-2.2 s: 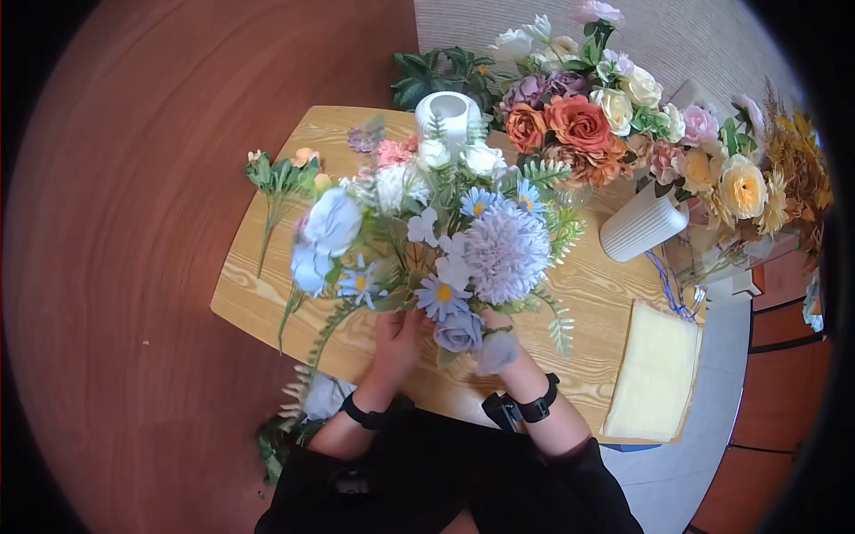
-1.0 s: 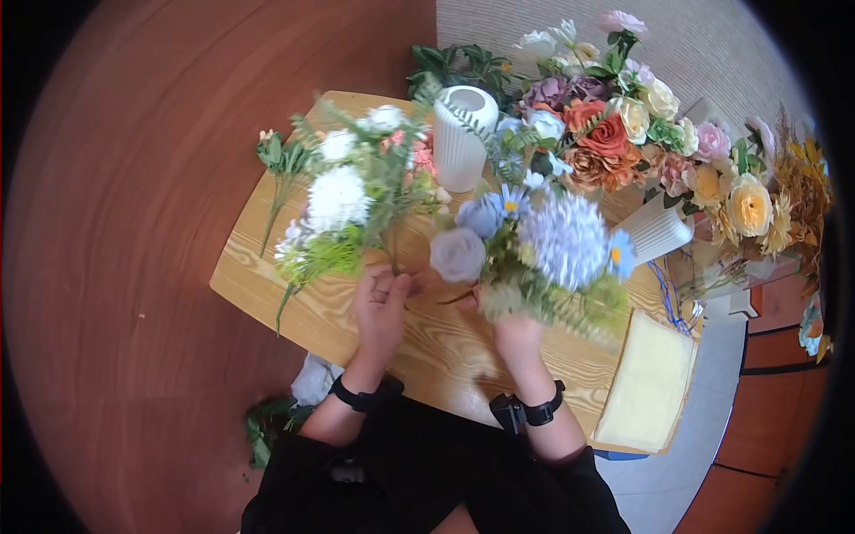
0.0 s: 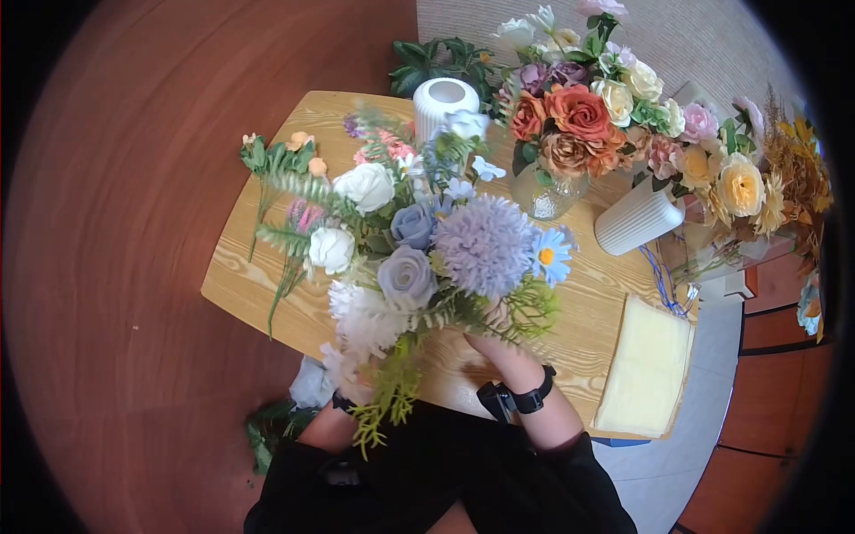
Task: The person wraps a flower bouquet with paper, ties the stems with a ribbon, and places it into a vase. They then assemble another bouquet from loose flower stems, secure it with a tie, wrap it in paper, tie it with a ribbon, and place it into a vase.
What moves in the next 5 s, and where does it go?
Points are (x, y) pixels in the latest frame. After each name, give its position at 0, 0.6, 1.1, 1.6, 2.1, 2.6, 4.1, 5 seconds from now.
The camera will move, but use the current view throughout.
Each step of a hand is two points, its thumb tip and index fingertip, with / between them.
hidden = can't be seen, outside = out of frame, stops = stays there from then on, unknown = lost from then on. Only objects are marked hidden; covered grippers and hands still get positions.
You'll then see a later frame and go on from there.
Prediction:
white flower bunch with ferns: (350, 274) (359, 255) (273, 312) (192, 378) (143, 399) (164, 385) (171, 320) (186, 335)
blue flower bunch: (474, 240) (472, 239) (366, 244) (240, 310) (157, 343) (187, 336) (156, 282) (179, 280)
orange peony bunch: (278, 160) (278, 160) (278, 160) (278, 160) (278, 160) (269, 165) (302, 268) (296, 235)
left hand: (403, 326)/(406, 304) (429, 326)/(432, 305) (314, 309)/(321, 299) (237, 325)/(244, 320) (211, 369)/(222, 368) (233, 373)/(239, 374) (248, 337)/(271, 349) (290, 341)/(307, 351)
right hand: (448, 306)/(447, 290) (444, 317)/(438, 301) (393, 341)/(388, 321) (341, 335)/(334, 320) (324, 290)/(322, 281) (239, 233)/(249, 219) (305, 337)/(292, 308) (343, 313)/(364, 310)

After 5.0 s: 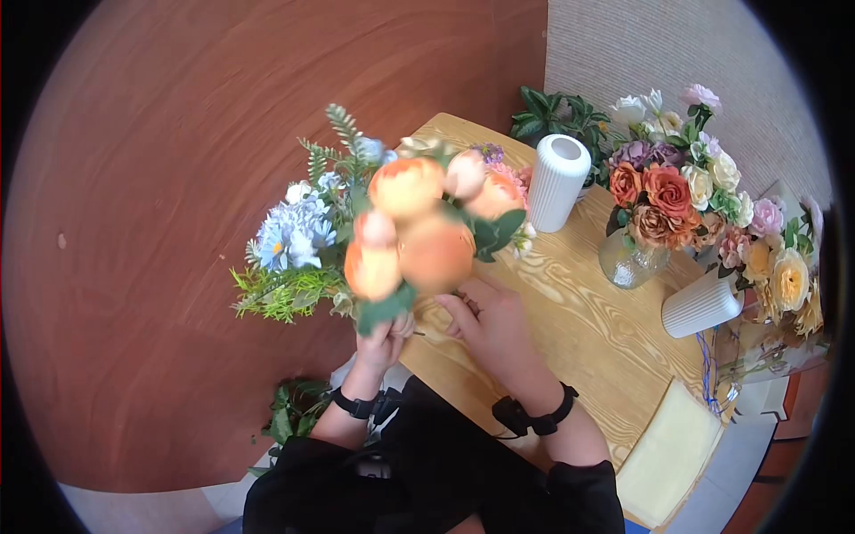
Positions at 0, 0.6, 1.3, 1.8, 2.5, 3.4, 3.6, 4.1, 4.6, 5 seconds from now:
white flower bunch with ferns: (287, 274) (309, 266) (296, 274) (303, 270) (309, 276) (292, 305) (281, 310) (321, 314) (327, 282) hidden
blue flower bunch: (301, 227) (309, 263) (301, 227) (319, 208) (342, 248) (350, 287) (330, 276) (414, 302) (400, 270) (314, 229)
orange peony bunch: (421, 227) (408, 224) (414, 238) (536, 207) (538, 226) (545, 247) (551, 260) (509, 262) (503, 284) (381, 302)
left hand: (382, 313)/(390, 328) (390, 313)/(418, 314) (384, 303)/(408, 284) (368, 288)/(391, 307) (405, 309)/(413, 318) (414, 307)/(414, 311) (404, 305)/(410, 311) (405, 299)/(424, 297) (408, 304)/(429, 302) (403, 311)/(425, 312)
right hand: (441, 302)/(457, 307) (397, 313)/(423, 321) (406, 311)/(421, 306) (488, 288)/(484, 277) (451, 288)/(450, 289) (462, 303)/(471, 284) (459, 300)/(470, 280) (426, 329)/(418, 307) (426, 330)/(418, 300) (406, 333)/(423, 308)

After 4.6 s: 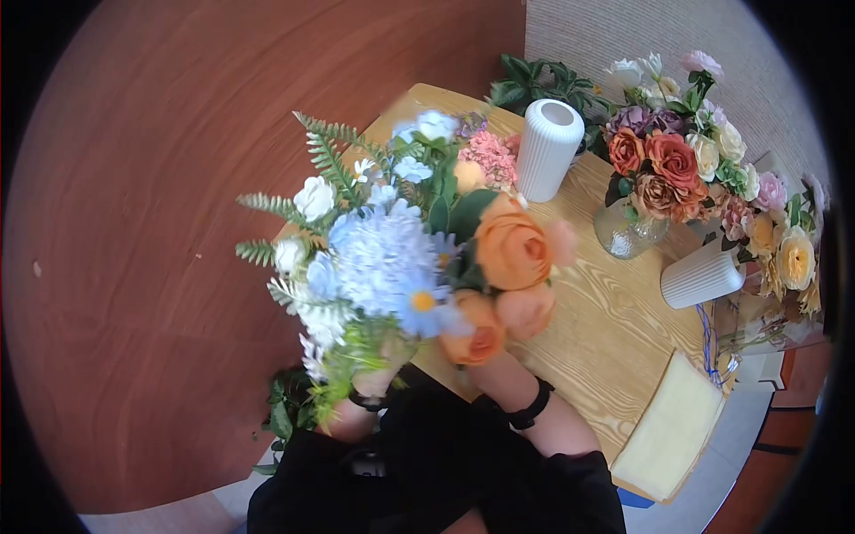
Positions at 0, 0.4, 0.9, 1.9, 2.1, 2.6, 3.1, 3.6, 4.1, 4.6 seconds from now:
white flower bunch with ferns: (307, 274) hidden hidden (332, 191) (360, 175) (367, 166) (366, 177) (360, 173) hidden hidden
blue flower bunch: (385, 254) (288, 217) (348, 186) (308, 274) (304, 248) (296, 229) (312, 229) (299, 232) (326, 197) (362, 186)
orange peony bunch: (501, 267) (357, 299) (386, 260) (441, 276) (424, 258) (410, 263) (413, 257) (403, 267) (334, 274) (359, 265)
left hand: (396, 290)/(418, 285) (391, 298)/(414, 295) (390, 301)/(415, 299) (383, 302)/(414, 296) (384, 300)/(415, 294) (392, 320)/(399, 300) (395, 298)/(437, 310) (392, 299)/(414, 291) (385, 310)/(414, 285) (390, 299)/(425, 298)
right hand: (418, 321)/(406, 287) (396, 325)/(412, 295) (398, 317)/(419, 279) (431, 320)/(448, 288) (422, 314)/(423, 287) (426, 331)/(427, 294) (425, 309)/(434, 282) (412, 318)/(435, 279) (399, 333)/(405, 306) (400, 309)/(423, 293)

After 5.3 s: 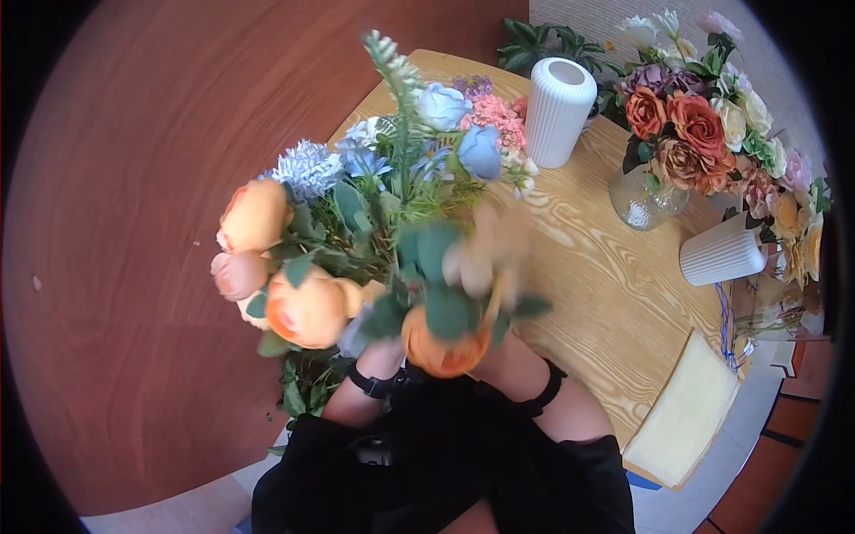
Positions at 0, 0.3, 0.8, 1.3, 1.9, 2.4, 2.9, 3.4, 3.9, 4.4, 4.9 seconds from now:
white flower bunch with ferns: (367, 138) (410, 141) hidden hidden (308, 228) (398, 207) (444, 256) (304, 311) (261, 307) (210, 292) (233, 271)
blue flower bunch: (341, 163) (352, 176) (352, 171) (327, 177) (376, 158) (480, 138) (498, 188) (301, 231) (252, 231) (195, 239) (218, 219)
orange peony bunch: (341, 280) (357, 270) (332, 266) (344, 244) (449, 236) (580, 194) (566, 178) (366, 205) (318, 205) (235, 215) (262, 194)
pink lavender sprig: hidden hidden hidden hidden hidden (411, 176) (411, 176) (411, 176) (411, 176) (402, 179) (343, 164)
left hand: (373, 285)/(400, 276) (383, 270)/(413, 265) (388, 270)/(421, 274) (392, 266)/(431, 283) (411, 273)/(434, 287) (442, 277)/(448, 264) (456, 318)/(461, 293) (351, 337)/(368, 340) (307, 313)/(321, 320) (255, 309)/(271, 316) (275, 293)/(292, 302)
right hand: (409, 312)/(412, 291) (420, 310)/(422, 293) (417, 311)/(412, 289) (415, 274)/(430, 280) (427, 289)/(423, 268) (452, 282)/(450, 263) (446, 321)/(433, 292) (387, 340)/(373, 322) (329, 330)/(323, 322) (347, 253)/(356, 251) (383, 255)/(392, 240)

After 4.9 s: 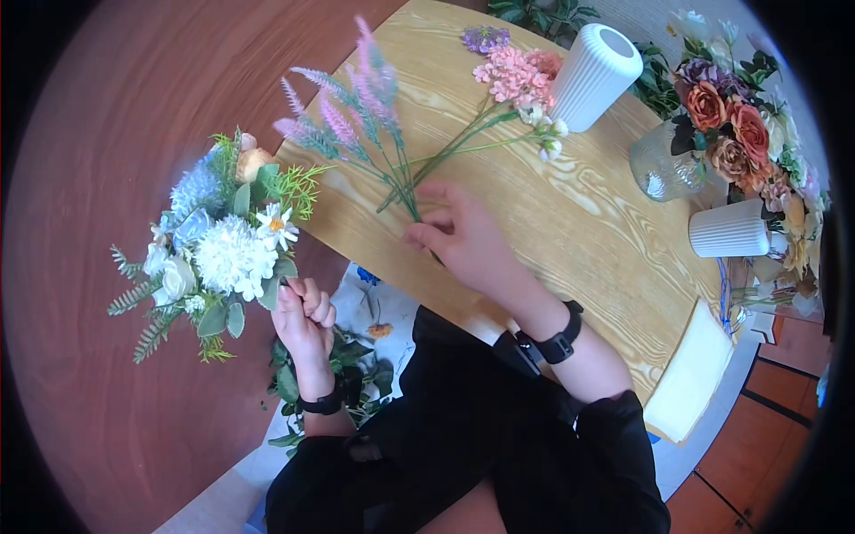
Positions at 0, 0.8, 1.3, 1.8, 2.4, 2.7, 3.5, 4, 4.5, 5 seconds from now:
white flower bunch with ferns: (220, 267) (388, 175) (456, 158) (429, 130) (416, 161) (396, 132) (416, 160) (396, 150) (407, 158) (437, 175)
blue flower bunch: (194, 200) (383, 86) (473, 75) (467, 67) (447, 65) (438, 54) hidden hidden hidden hidden
orange peony bunch: (250, 160) (470, 90) (547, 101) (543, 93) (537, 83) (531, 79) (589, 111) hidden hidden hidden
pink lavender sprig: (350, 117) (631, 110) (673, 162) (613, 101) (690, 132) (641, 113) (501, 51) (533, 92) (534, 110) (525, 88)
left hand: (279, 287)/(301, 295) (425, 237)/(439, 246) (482, 230)/(490, 245) (486, 212)/(495, 232) (455, 245)/(476, 262) (443, 231)/(474, 251) (479, 251)/(515, 267) (453, 230)/(504, 234) (474, 235)/(500, 237) (501, 244)/(522, 265)
right hand: (418, 229)/(426, 210) (583, 254)/(586, 244) (609, 268)/(610, 256) (556, 261)/(558, 248) (626, 244)/(626, 225) (606, 255)/(601, 241) (595, 251)/(597, 238) (552, 271)/(558, 279) (531, 254)/(533, 270) (547, 251)/(551, 256)

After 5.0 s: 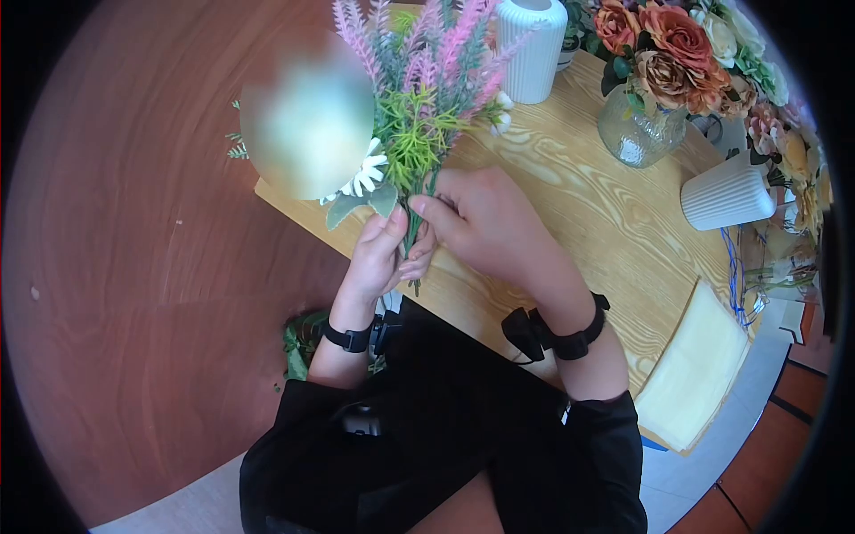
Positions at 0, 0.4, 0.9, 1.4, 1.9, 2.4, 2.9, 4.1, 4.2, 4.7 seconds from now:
white flower bunch with ferns: (327, 154) (324, 175) (329, 174) (188, 227) (195, 246) (213, 234) (221, 223) (235, 239) (256, 238) (285, 257)
blue flower bunch: hidden (374, 62) (356, 97) (179, 151) (184, 185) (209, 172) (218, 161) (223, 187) (239, 177) (295, 168)
orange peony bunch: hidden (492, 101) (508, 108) (257, 100) (248, 143) (281, 137) (287, 129) hidden hidden (341, 94)
pink lavender sprig: (427, 67) (432, 66) (435, 75) (208, 128) (203, 156) (231, 147) (237, 134) (263, 138) (285, 126) (375, 149)
pink hydrangea stem: (475, 71) (475, 71) (475, 71) (475, 71) (464, 62) (418, 51) (408, 26) (326, 69) stops
single peach flower stem: (480, 40) (480, 40) (480, 40) (480, 40) (474, 40) (414, 27) outside outside outside hidden
left hand: (393, 205)/(426, 225) (390, 215)/(431, 232) (396, 223)/(421, 250) (265, 225)/(295, 237) (258, 243)/(282, 253) (274, 235)/(296, 245) (280, 225)/(302, 235) (289, 242)/(300, 251) (305, 245)/(313, 253) (344, 284)/(342, 261)
right hand: (423, 204)/(444, 212) (412, 214)/(438, 223) (407, 214)/(429, 217) (399, 212)/(408, 207) (393, 140)/(399, 133) (420, 142)/(426, 133) (411, 142)/(418, 147) (371, 99)/(371, 94) (378, 49)/(374, 48) unknown

